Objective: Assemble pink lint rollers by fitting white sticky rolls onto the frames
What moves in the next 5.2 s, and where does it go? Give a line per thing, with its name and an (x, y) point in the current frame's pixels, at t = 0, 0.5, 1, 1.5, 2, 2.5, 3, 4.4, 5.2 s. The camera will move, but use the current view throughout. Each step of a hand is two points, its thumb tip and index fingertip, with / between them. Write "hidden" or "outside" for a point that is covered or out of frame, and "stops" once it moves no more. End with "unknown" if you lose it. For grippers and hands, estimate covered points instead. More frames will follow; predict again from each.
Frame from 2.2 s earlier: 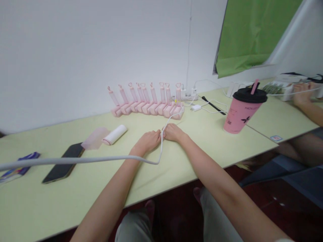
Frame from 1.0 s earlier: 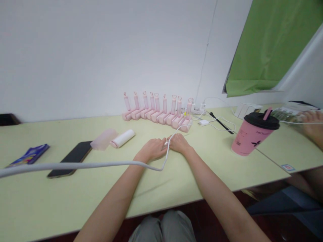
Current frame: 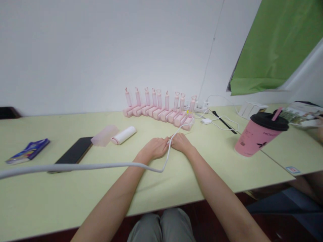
pink lint roller head with white roll: (125, 135) (125, 135) (125, 135) (125, 135) (129, 132) (141, 128) (143, 129) (149, 135) (151, 134)
pink lint roller handle: hidden hidden hidden (170, 137) (161, 130) (159, 131) (158, 132) (162, 138) (163, 137)
left hand: (171, 144)/(166, 144) (170, 145)/(168, 144) (171, 145)/(168, 145) (170, 140)/(166, 136) (135, 135)/(128, 132) (143, 123)/(145, 127) (145, 126)/(148, 130) (155, 131)/(151, 132) (146, 122)/(150, 124)
right hand: (170, 141)/(172, 142) (170, 142)/(172, 141) (170, 143)/(171, 143) (171, 141)/(172, 141) (163, 136)/(169, 138) (163, 135)/(162, 131) (164, 135)/(162, 131) (164, 140)/(166, 140) (162, 139)/(165, 137)

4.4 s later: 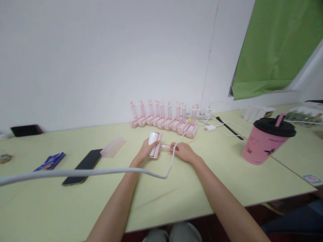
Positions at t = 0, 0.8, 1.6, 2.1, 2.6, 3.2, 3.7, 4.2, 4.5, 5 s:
pink lint roller head with white roll: (154, 145) (156, 144) (157, 149) (160, 144) (158, 145) (159, 146) (159, 147) (161, 148) (160, 145) (162, 138)
pink lint roller handle: (167, 147) (168, 146) (169, 150) (171, 147) (170, 147) (171, 148) (170, 147) (169, 148) (169, 144) (169, 140)
translucent pink roller cover: (113, 147) (113, 147) (122, 143) (150, 143) (148, 145) (153, 146) (154, 148) (157, 148) (156, 146) (147, 143)
left hand: (160, 141)/(156, 141) (151, 133)/(154, 134) (132, 142)/(128, 138) (151, 136)/(147, 135) (150, 136)/(150, 136) (156, 139)/(154, 138) (155, 138)/(153, 140) (159, 140)/(153, 139) (157, 138)/(152, 138) (166, 149)/(167, 141)
right hand: (169, 149)/(171, 149) (167, 149)/(170, 146) (166, 151)/(169, 149) (170, 147)/(170, 145) (170, 146)/(169, 143) (171, 146)/(170, 144) (171, 146)/(169, 144) (169, 147)/(169, 146) (169, 144)/(168, 140) (171, 142)/(167, 140)

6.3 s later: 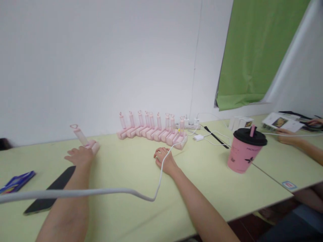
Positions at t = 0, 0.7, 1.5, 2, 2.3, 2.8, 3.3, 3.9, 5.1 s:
pink lint roller head with white roll: (91, 145) (83, 153) stops
translucent pink roller cover: (95, 149) (89, 155) stops
pink lint roller handle: (182, 125) (182, 125) (166, 135) (151, 138) (148, 160) (160, 153) (156, 157) (147, 164) (144, 167)
translucent pink roller cover: (181, 143) (181, 143) (169, 150) (144, 158) (132, 163) (83, 161) (85, 174) (93, 171) (93, 171)
pink lint roller frame: (180, 139) (180, 139) (169, 146) (144, 153) (139, 159) (151, 151) (147, 154) (138, 164) (134, 165)
white sticky roll: hidden hidden hidden hidden hidden (145, 152) (141, 155) (131, 164) (128, 163)
left hand: (91, 148)/(84, 148) (129, 156)/(126, 149) (145, 165)/(139, 151) (143, 159)/(130, 145) (135, 154)/(125, 141) (96, 157)/(75, 159) (115, 162)/(110, 153) (141, 159)/(137, 146) (140, 159)/(136, 155)
right hand: (158, 158)/(156, 157) (174, 150)/(174, 142) (156, 156)/(154, 149) (155, 156)/(146, 150) (151, 164)/(148, 155) (161, 157)/(161, 151) (158, 160)/(157, 154) (150, 167)/(148, 161) (144, 171)/(150, 166)

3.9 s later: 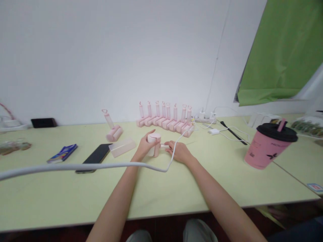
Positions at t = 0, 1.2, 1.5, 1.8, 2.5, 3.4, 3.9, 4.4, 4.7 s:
pink lint roller handle: (165, 147) (163, 148) (162, 151) (166, 147) hidden (172, 142) (170, 146) (170, 148) (169, 149)
pink lint roller frame: (157, 145) (154, 145) (153, 149) (158, 140) (164, 142) (153, 138) (144, 144) stops
white sticky roll: (152, 145) (149, 143) (147, 148) (154, 140) (159, 143) (150, 140) (144, 147) stops
left hand: (161, 141)/(156, 131) (159, 142)/(155, 139) (157, 146)/(157, 143) (161, 143)/(157, 140) (165, 143)/(160, 139) (154, 143)/(149, 136) (171, 152)/(171, 140) (169, 151)/(165, 149) (169, 152)/(164, 151)
right hand: (167, 150)/(165, 145) (162, 152)/(166, 150) (160, 155)/(165, 151) (162, 151)/(167, 148) (168, 147)/(171, 149) (180, 145)/(177, 141) (171, 149)/(166, 144) (175, 146)/(177, 147) (174, 147)/(176, 148)

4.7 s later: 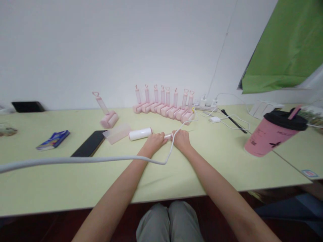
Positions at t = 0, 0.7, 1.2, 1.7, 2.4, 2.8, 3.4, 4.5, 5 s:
pink lint roller handle: (169, 136) (174, 130) (177, 126) (180, 125) stops
pink lint roller frame: (141, 131) (141, 131) (150, 131) (172, 134) (169, 131) (169, 134) hidden (169, 136) (173, 138)
white sticky roll: (140, 134) (140, 134) (145, 132) (167, 136) (162, 132) (165, 134) (166, 135) (165, 135) (168, 133)
left hand: (167, 140)/(162, 138) (169, 133)/(170, 128) (151, 135)/(148, 125) (167, 127)/(168, 130) (169, 137)/(166, 126) (169, 138)/(166, 131) (170, 141)/(166, 134) (169, 143)/(167, 133) (172, 137)/(171, 130)
right hand: (173, 135)/(174, 136) (182, 129)/(184, 124) (182, 128)/(185, 123) (169, 127)/(167, 122) (170, 131)/(167, 126) (169, 137)/(165, 135) (170, 139)/(167, 139) (165, 137)/(174, 137) (170, 130)/(177, 133)

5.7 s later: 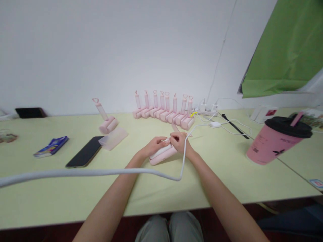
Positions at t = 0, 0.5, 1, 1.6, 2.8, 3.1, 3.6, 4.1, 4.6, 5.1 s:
pink lint roller frame: (164, 157) (165, 139) hidden hidden hidden (150, 145) (160, 136) (174, 128) stops
white sticky roll: (161, 149) (159, 137) (162, 143) (161, 145) (163, 147) (165, 149) (164, 142) (152, 138) (155, 139) (156, 140)
left hand: (169, 142)/(170, 147) (165, 142)/(161, 135) (168, 145)/(168, 139) (168, 147)/(169, 141) (169, 150)/(169, 145) (169, 152)/(172, 145) (167, 146)/(168, 138) (161, 143)/(165, 136) (165, 144)/(167, 137) (165, 144)/(167, 137)
right hand: (171, 139)/(176, 144) (171, 147)/(169, 143) (168, 143)/(167, 145) (169, 146)/(166, 147) (169, 149)/(166, 147) (171, 149)/(164, 145) (172, 143)/(169, 137) (166, 137)/(162, 135) (166, 143)/(163, 134) (172, 140)/(168, 136)

